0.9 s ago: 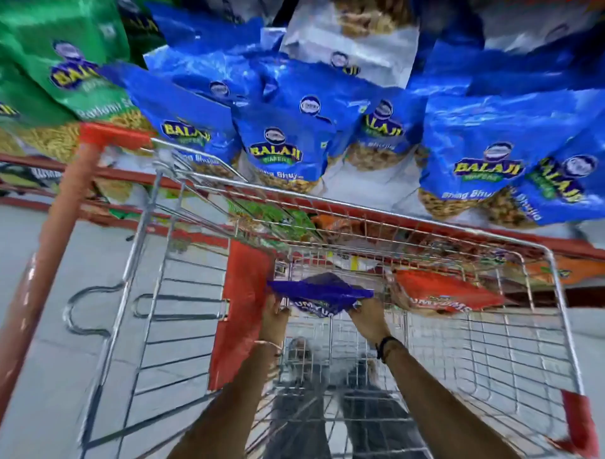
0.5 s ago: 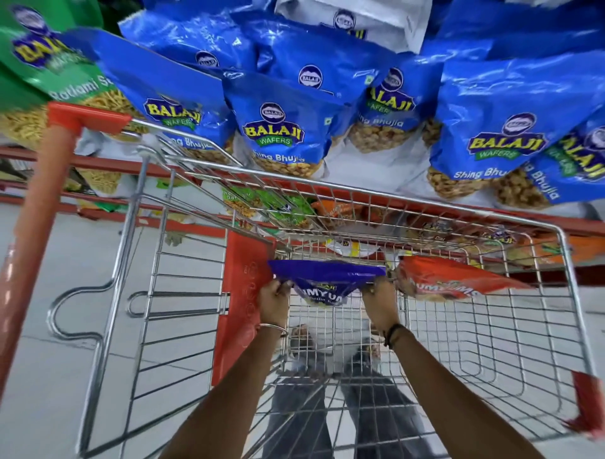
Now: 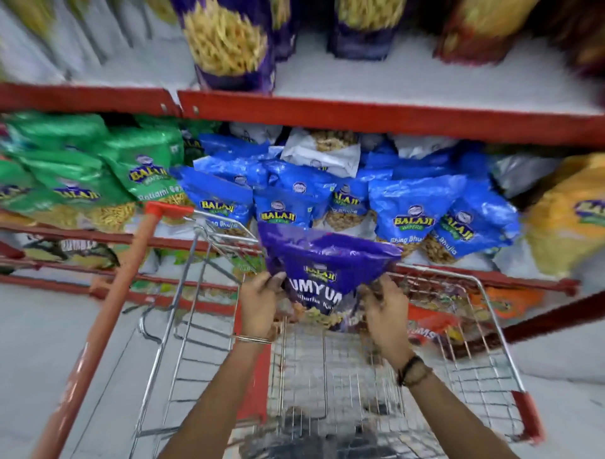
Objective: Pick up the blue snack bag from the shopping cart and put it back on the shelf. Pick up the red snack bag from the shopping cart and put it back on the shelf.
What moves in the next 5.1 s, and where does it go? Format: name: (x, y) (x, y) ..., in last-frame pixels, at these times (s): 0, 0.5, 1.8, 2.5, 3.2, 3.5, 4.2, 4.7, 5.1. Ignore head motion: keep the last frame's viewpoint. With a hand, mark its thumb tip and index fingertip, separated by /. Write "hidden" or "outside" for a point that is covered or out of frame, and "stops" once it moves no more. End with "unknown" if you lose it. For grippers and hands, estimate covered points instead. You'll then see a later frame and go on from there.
purple-blue Numyums snack bag: (323, 280) (409, 31) outside outside stops
red Numyums snack bag: (427, 326) (427, 326) (427, 326) (427, 326) (427, 326) (410, 325) (420, 321) (477, 249) outside
left hand: (272, 275)/(289, 288) (319, 36)/(335, 55) outside (334, 48)/(331, 23) (360, 322)/(362, 299) (373, 336)/(367, 313) (376, 315)/(385, 311) (411, 248)/(418, 248) (510, 29)/(538, 14)
right hand: (360, 286)/(360, 281) (478, 30)/(483, 28) outside/(402, 10) (451, 50)/(414, 81) (448, 352)/(451, 357) (433, 340)/(435, 323) (439, 331)/(442, 332) (514, 265)/(531, 276) outside

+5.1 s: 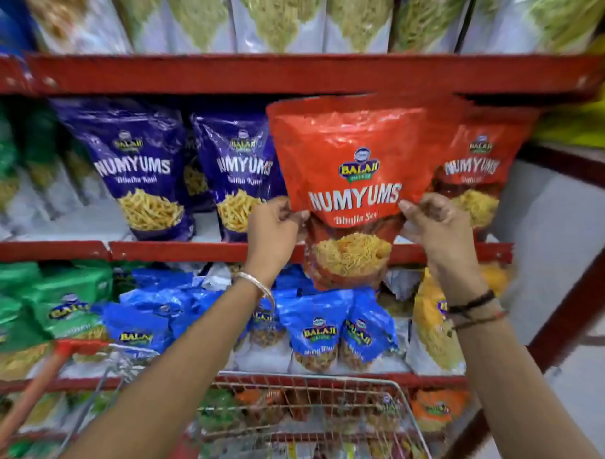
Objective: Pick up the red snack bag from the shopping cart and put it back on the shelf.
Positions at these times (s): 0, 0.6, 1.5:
red Numyums snack bag: (352, 194) (363, 165) (362, 168)
left hand: (306, 213)/(311, 209) (326, 179)/(326, 181) (320, 190)/(327, 186)
right hand: (401, 202)/(412, 207) (390, 169)/(393, 167) (413, 183)/(384, 202)

